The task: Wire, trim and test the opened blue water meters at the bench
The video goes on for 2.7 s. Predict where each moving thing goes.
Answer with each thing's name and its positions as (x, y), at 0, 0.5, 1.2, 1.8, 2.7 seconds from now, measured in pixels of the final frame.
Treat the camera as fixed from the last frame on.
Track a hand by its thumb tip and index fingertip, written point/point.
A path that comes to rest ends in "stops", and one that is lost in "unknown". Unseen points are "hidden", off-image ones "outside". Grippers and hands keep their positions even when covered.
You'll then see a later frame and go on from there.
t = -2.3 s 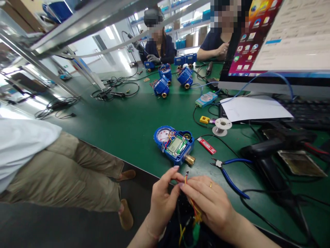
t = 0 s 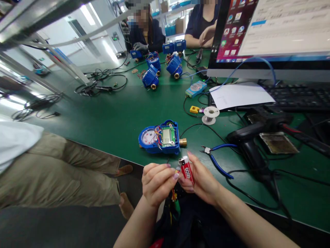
test lead wires with green and yellow clips: (174, 196) (174, 192) (171, 186) (164, 171) (169, 165)
red lighter: (187, 170) (186, 169) (184, 166) (199, 140) (199, 142)
left hand: (175, 175)/(176, 178) (174, 171)/(175, 173) (172, 164)/(171, 168) (164, 149)/(164, 150) (166, 153)/(166, 151)
right hand: (186, 152)/(185, 180) (182, 156)/(189, 179) (180, 151)/(185, 175) (197, 138)/(194, 149) (197, 140)/(194, 150)

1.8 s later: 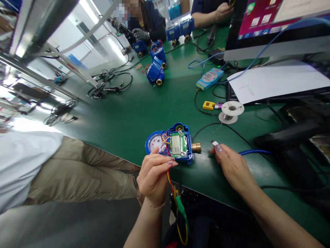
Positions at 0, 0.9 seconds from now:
test lead wires with green and yellow clips: (175, 194) (181, 184)

